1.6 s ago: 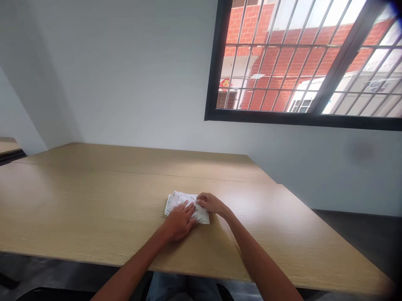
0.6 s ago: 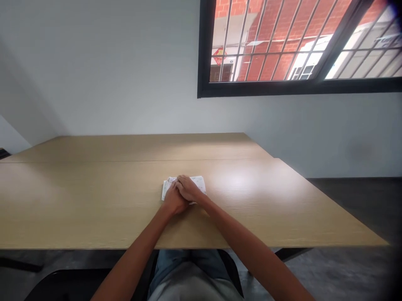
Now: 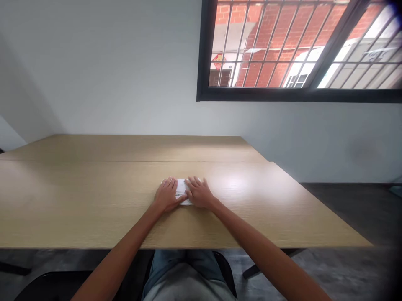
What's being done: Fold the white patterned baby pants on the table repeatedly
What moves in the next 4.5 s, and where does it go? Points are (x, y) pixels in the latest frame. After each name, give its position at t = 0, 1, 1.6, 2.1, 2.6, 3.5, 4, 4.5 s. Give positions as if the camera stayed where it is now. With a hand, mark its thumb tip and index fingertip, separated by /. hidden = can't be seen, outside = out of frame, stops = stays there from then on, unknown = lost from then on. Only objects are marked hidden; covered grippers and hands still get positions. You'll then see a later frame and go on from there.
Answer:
white patterned baby pants: (182, 191) (183, 222) (183, 203) (184, 205) (183, 207) (186, 196) (185, 182) (185, 181)
left hand: (186, 194)/(178, 179) (165, 246)/(177, 235) (176, 202)/(176, 196) (172, 200)/(169, 189) (181, 206)/(185, 191) (186, 198)/(188, 186) (187, 180)/(185, 170) (186, 181)/(180, 169)
right hand: (187, 190)/(186, 180) (201, 242)/(196, 238) (195, 192)/(201, 194) (196, 196)/(198, 195) (184, 195)/(180, 196) (171, 186)/(171, 184) (181, 172)/(184, 175) (186, 178)/(189, 170)

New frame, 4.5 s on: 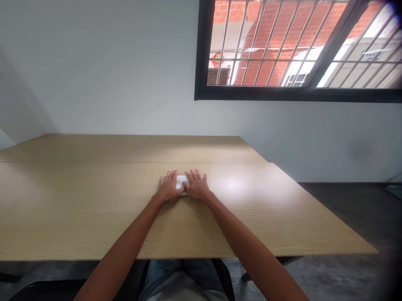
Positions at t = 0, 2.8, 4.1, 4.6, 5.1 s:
white patterned baby pants: (182, 184) (161, 270) (169, 210) (167, 224) (173, 200)
left hand: (183, 184)/(177, 171) (158, 196)/(153, 203) (146, 220)/(151, 224) (124, 218)/(127, 218) (146, 187)/(152, 183)
right hand: (183, 181)/(186, 172) (224, 196)/(236, 194) (207, 206)/(208, 191) (226, 248)/(216, 238) (214, 183)/(219, 192)

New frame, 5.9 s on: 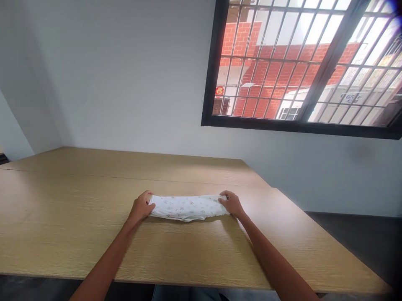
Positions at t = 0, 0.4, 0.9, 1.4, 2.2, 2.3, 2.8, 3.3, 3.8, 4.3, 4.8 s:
white patterned baby pants: (187, 207) (189, 207) (190, 208) (190, 208) (190, 208) (190, 208) (190, 208) (191, 213) (201, 213) (185, 215) (179, 213)
left hand: (152, 203)/(153, 195) (179, 203)/(181, 197) (192, 211)/(191, 199) (171, 207)/(165, 196) (190, 212)/(188, 199) (187, 211)/(185, 199) (178, 211)/(177, 199) (177, 213)/(178, 202) (192, 224)/(201, 222) (166, 192)/(172, 197) (170, 197)/(173, 197)
right hand: (220, 198)/(220, 195) (214, 198)/(210, 194) (186, 205)/(188, 196) (206, 205)/(213, 195) (195, 205)/(200, 196) (198, 205)/(203, 196) (216, 203)/(221, 198) (219, 206)/(220, 201) (232, 188)/(232, 192) (180, 188)/(184, 190) (177, 198)/(178, 199)

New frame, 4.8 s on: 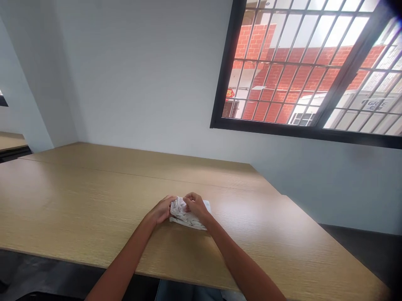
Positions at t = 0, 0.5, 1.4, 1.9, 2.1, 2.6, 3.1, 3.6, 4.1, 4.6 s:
white patterned baby pants: (188, 213) (197, 215) (195, 214) (194, 213) (192, 215) (198, 233) (200, 260) (205, 241) (205, 238) (203, 237)
left hand: (178, 197)/(181, 197) (192, 207)/(196, 198) (192, 212)/(187, 201) (193, 216)/(196, 208) (191, 214)/(188, 204) (185, 221)/(194, 221) (173, 291)/(195, 280) (190, 225)/(189, 230) (194, 231)/(195, 220) (204, 244)/(202, 223)
right hand: (185, 198)/(186, 200) (197, 198)/(195, 199) (195, 209)/(200, 199) (187, 203)/(188, 197) (193, 209)/(194, 199) (198, 274)/(203, 237) (226, 296)/(213, 285) (212, 229)/(214, 232) (210, 225)/(211, 227) (188, 233)/(191, 212)

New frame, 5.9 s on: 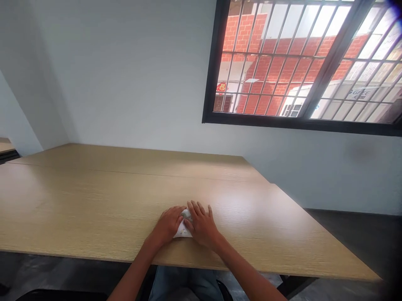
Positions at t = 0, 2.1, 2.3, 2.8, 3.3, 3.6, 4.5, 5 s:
white patterned baby pants: (185, 224) hidden (202, 222) (190, 214) (197, 218) (201, 231) (191, 204) (192, 206)

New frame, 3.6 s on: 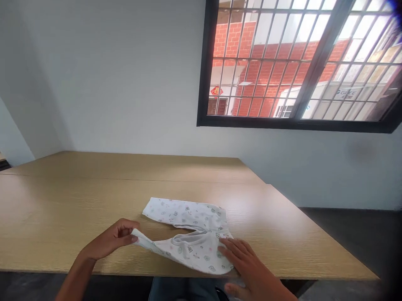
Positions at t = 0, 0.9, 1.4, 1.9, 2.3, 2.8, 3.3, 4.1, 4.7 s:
white patterned baby pants: (192, 236) (184, 208) stops
left hand: (140, 234)/(141, 229) (152, 199)/(147, 204) (156, 201)/(158, 199) unknown
right hand: (224, 279)/(218, 247) (218, 199)/(219, 200) (212, 200)/(212, 194) (178, 197)/(177, 197) (186, 209)/(188, 200) (198, 204)/(203, 195) (200, 202)/(201, 196) (194, 199)/(190, 195) (199, 202)/(201, 192)

